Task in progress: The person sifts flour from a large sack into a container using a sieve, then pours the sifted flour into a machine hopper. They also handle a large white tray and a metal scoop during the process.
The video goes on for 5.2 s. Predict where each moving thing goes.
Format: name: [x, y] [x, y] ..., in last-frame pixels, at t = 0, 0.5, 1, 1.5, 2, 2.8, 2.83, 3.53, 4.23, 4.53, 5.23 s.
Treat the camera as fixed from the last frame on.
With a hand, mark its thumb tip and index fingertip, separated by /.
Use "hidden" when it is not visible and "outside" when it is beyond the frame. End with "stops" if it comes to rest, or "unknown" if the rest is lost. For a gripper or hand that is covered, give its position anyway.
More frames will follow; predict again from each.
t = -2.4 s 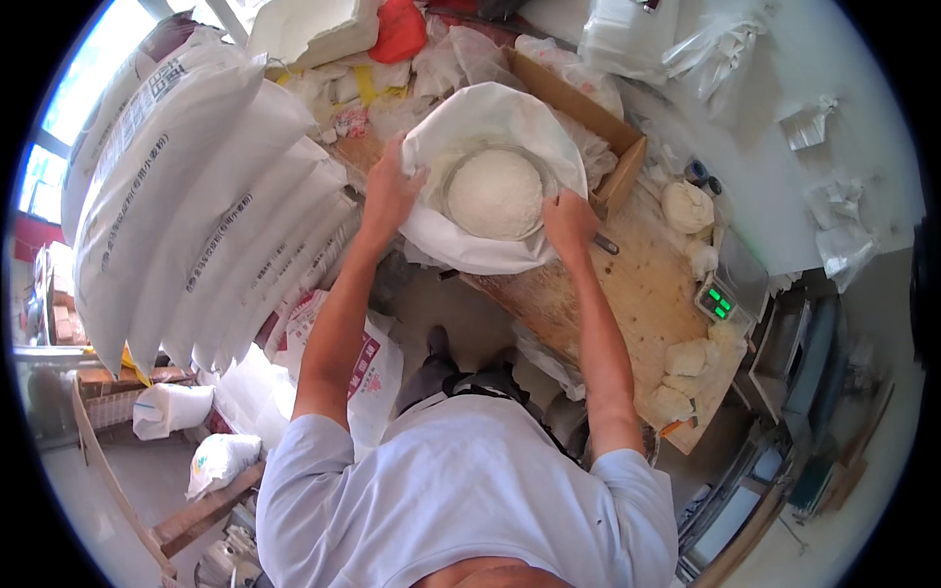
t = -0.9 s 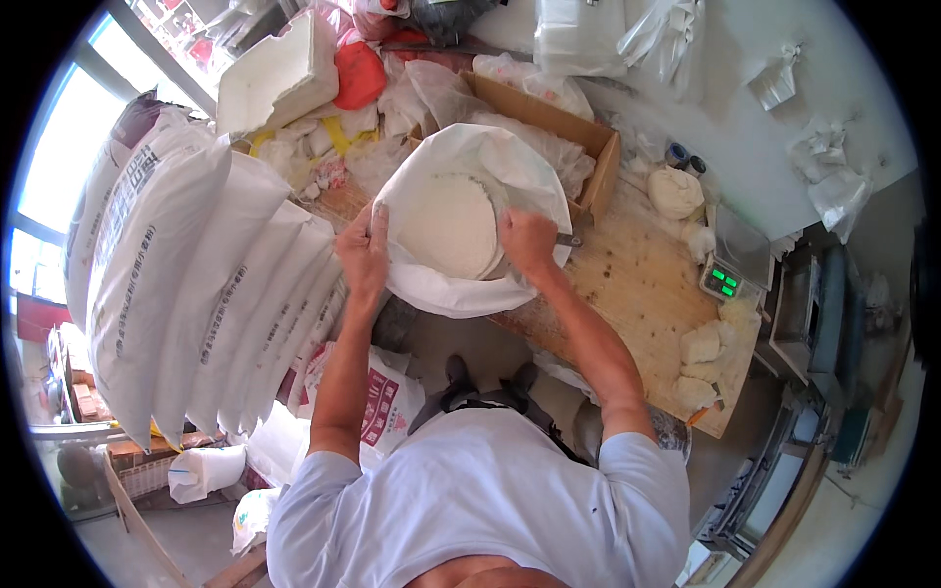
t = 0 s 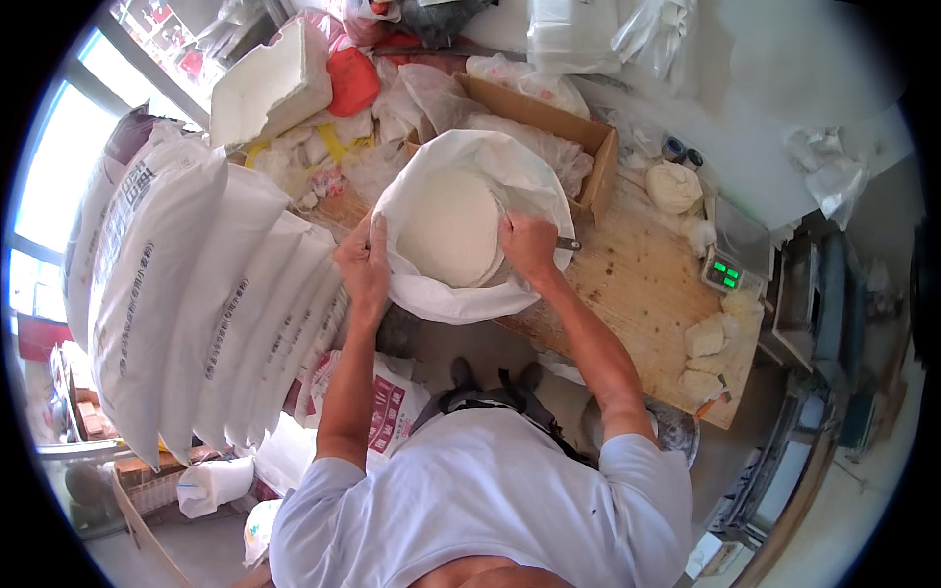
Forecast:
round metal mesh sieve with handle: [453, 225] [456, 230] [458, 231] [464, 227] [470, 219] [460, 240] [465, 237] [473, 216] [476, 218] [460, 247] [464, 242]
left hand: [380, 219]/[378, 204] [380, 224]/[378, 209] [379, 231]/[378, 214] [379, 232]/[377, 215] [382, 232]/[381, 216] [391, 240]/[373, 216] [396, 245]/[373, 219] [393, 275]/[372, 238] stops
right hand: [505, 218]/[513, 228] [509, 219]/[516, 228] [516, 219]/[520, 229] [522, 216]/[525, 225] [526, 216]/[531, 227] [527, 217]/[531, 229] [528, 216]/[532, 229] [526, 207]/[533, 218] [533, 213]/[537, 223] [534, 219]/[538, 229] [533, 232]/[536, 241]

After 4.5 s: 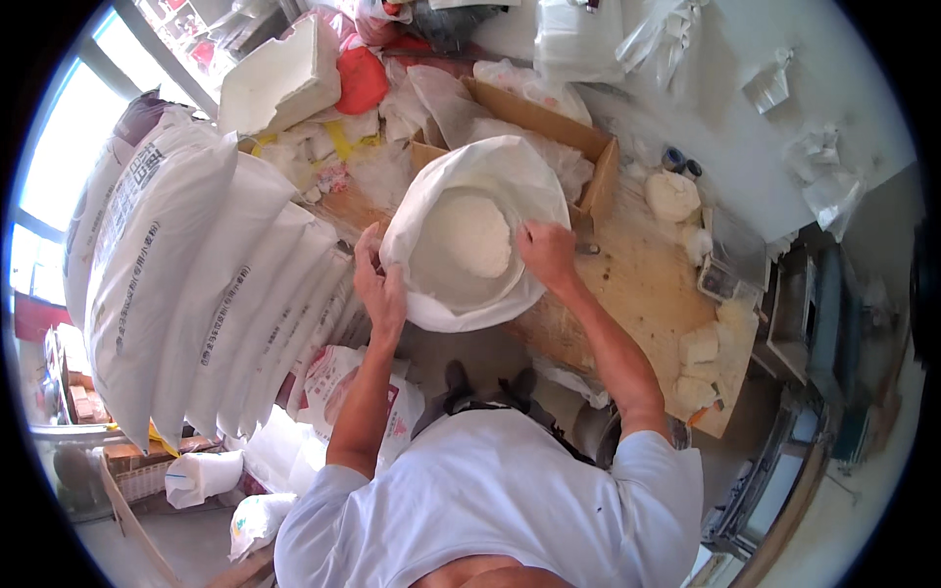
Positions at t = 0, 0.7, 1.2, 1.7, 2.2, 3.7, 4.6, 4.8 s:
round metal mesh sieve with handle: [462, 244] [465, 240] [484, 226] [475, 230] [464, 252] [467, 256] [474, 247] [474, 247]
left hand: [391, 266]/[375, 227] [391, 265]/[372, 232] [393, 260]/[375, 237] [392, 262]/[375, 239] [389, 262]/[371, 241] [420, 270]/[399, 247] [421, 267]/[420, 256] [419, 268]/[418, 259]
right hand: [534, 219]/[538, 230] [533, 232]/[536, 241] [537, 234]/[541, 245] [536, 233]/[543, 244] [537, 229]/[543, 238] [537, 242]/[544, 253] [470, 276]/[458, 250] [478, 263]/[465, 247]

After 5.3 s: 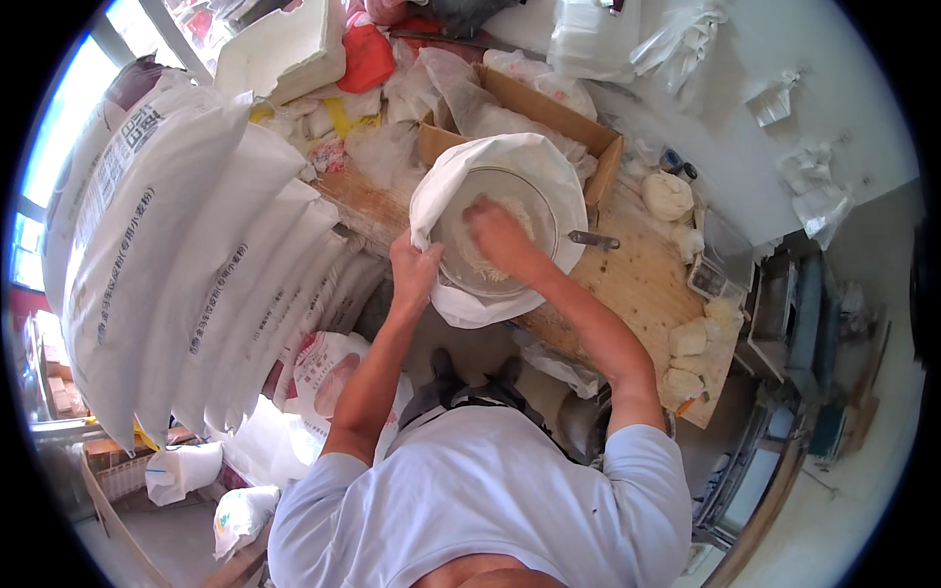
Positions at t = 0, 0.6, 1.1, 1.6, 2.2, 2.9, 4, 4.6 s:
left hand: [436, 248]/[436, 239] [436, 252]/[437, 240] [434, 255]/[433, 245] [434, 254]/[434, 243] [431, 252]/[430, 241] [431, 249]/[432, 231] [424, 229]/[418, 214] [424, 233]/[416, 211]
right hand: [483, 238]/[471, 226] [488, 240]/[474, 226] [499, 232]/[489, 210] [509, 265]/[490, 252] [504, 271]/[491, 254] [546, 214]/[551, 199] [558, 241]/[564, 250] [560, 242]/[563, 250]

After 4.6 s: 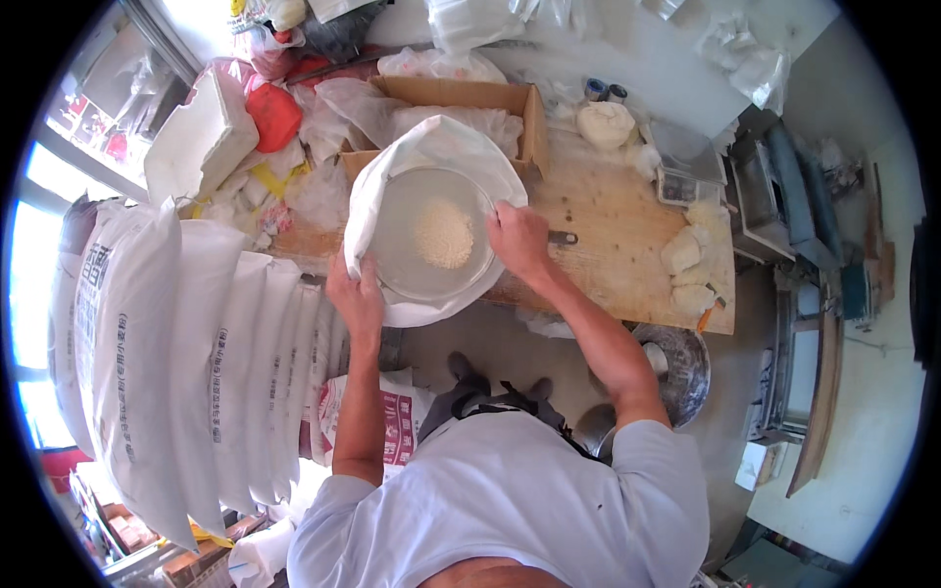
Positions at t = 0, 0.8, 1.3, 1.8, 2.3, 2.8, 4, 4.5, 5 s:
round metal mesh sieve with handle: [431, 234] [425, 244] [429, 236] [431, 225] [469, 220] [698, 363] [695, 378] [561, 117] [197, 148]
left hand: [366, 256]/[351, 238] [362, 258]/[349, 243] [362, 261]/[353, 249] [361, 264]/[355, 257] [341, 270]/[316, 259] [570, 307]/[572, 291] [560, 354]/[561, 341] [451, 369]/[449, 355] [349, 383]/[349, 374]
right hand: [500, 210]/[507, 216] [498, 219]/[505, 223] [500, 219]/[508, 226] [502, 221]/[509, 226] [567, 236]/[570, 244] [702, 398]/[699, 401] [688, 402]/[686, 401] [583, 194]/[575, 201] [251, 113]/[259, 94]

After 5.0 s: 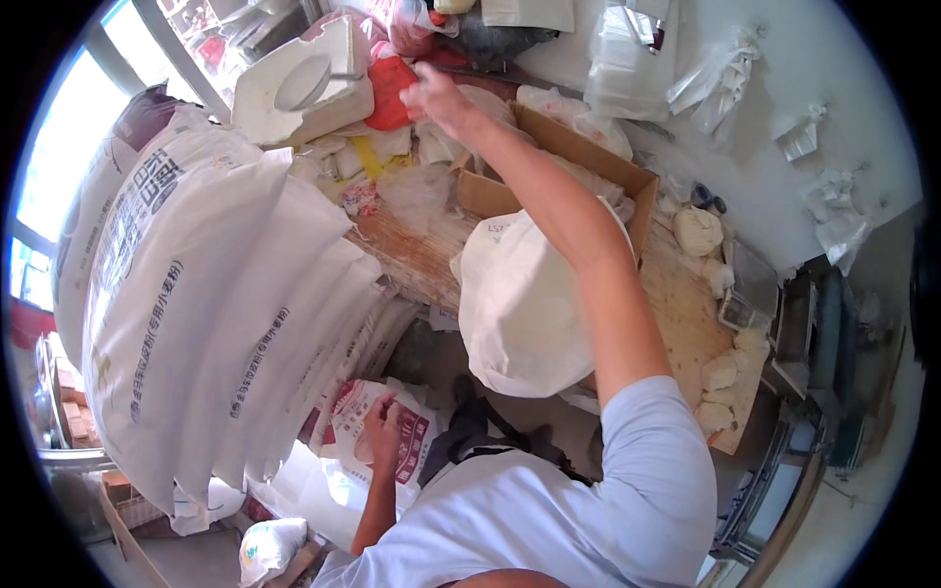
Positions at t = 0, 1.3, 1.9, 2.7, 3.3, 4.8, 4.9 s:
thin translucent plastic bag: hidden [676, 237] [652, 235] [661, 281] [663, 271] [657, 259] [657, 259]
thin translucent plastic bag with handles: hidden [667, 182] [667, 182] [667, 182] [664, 175] [675, 351] [696, 368]
left hand: [396, 404]/[398, 395] [669, 264]/[666, 267] [655, 205]/[656, 201] [653, 321]/[656, 314] [670, 173]/[670, 170] [660, 315]/[661, 318] [684, 333]/[685, 334]
right hand: [403, 92]/[413, 73] [669, 382]/[667, 379] [655, 446]/[646, 451] [652, 352]/[663, 335] [644, 307]/[653, 292] [605, 484]/[602, 487] [614, 483]/[610, 486]

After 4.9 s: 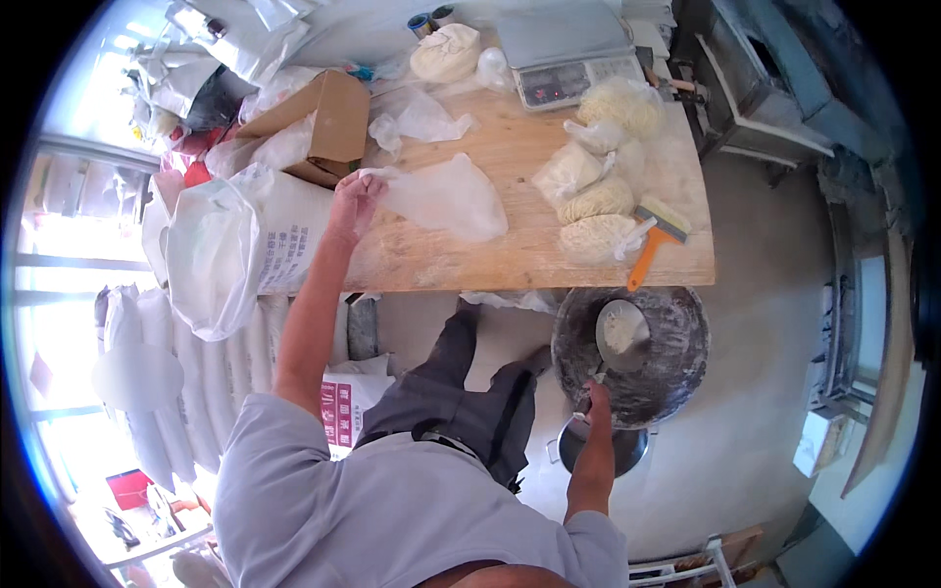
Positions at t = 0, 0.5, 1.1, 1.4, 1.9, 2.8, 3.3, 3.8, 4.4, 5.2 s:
open white flour sack with rolled rim: [235, 250] [235, 250] [235, 250] [235, 250] [235, 250] [235, 250] [235, 250] [235, 250] [222, 236] [218, 251]
large metal scoop: [622, 335] [673, 358] [431, 137] [393, 206] [381, 252] [401, 218] [416, 192] [298, 142] [213, 229] [200, 261]
thin translucent plastic bag with handles: [448, 198] [399, 231] [366, 250] [369, 263] [360, 267] [368, 205] [354, 215] [360, 203] stops
left hand: [369, 181]/[373, 180] [358, 214]/[361, 158] [328, 227]/[339, 196] [327, 220]/[335, 199] [330, 222]/[343, 195] [338, 199]/[336, 174] [316, 197]/[325, 185] [227, 334]/[220, 344] [187, 278]/[190, 268] [189, 302]/[192, 290]
right hand: [588, 381]/[586, 386] [610, 437]/[615, 430] [508, 274]/[515, 254] [484, 273]/[489, 251] [449, 319]/[455, 302] [487, 260]/[482, 246] [513, 253]/[514, 236] [404, 171]/[391, 132] [250, 210]/[255, 203] [228, 299]/[229, 301]

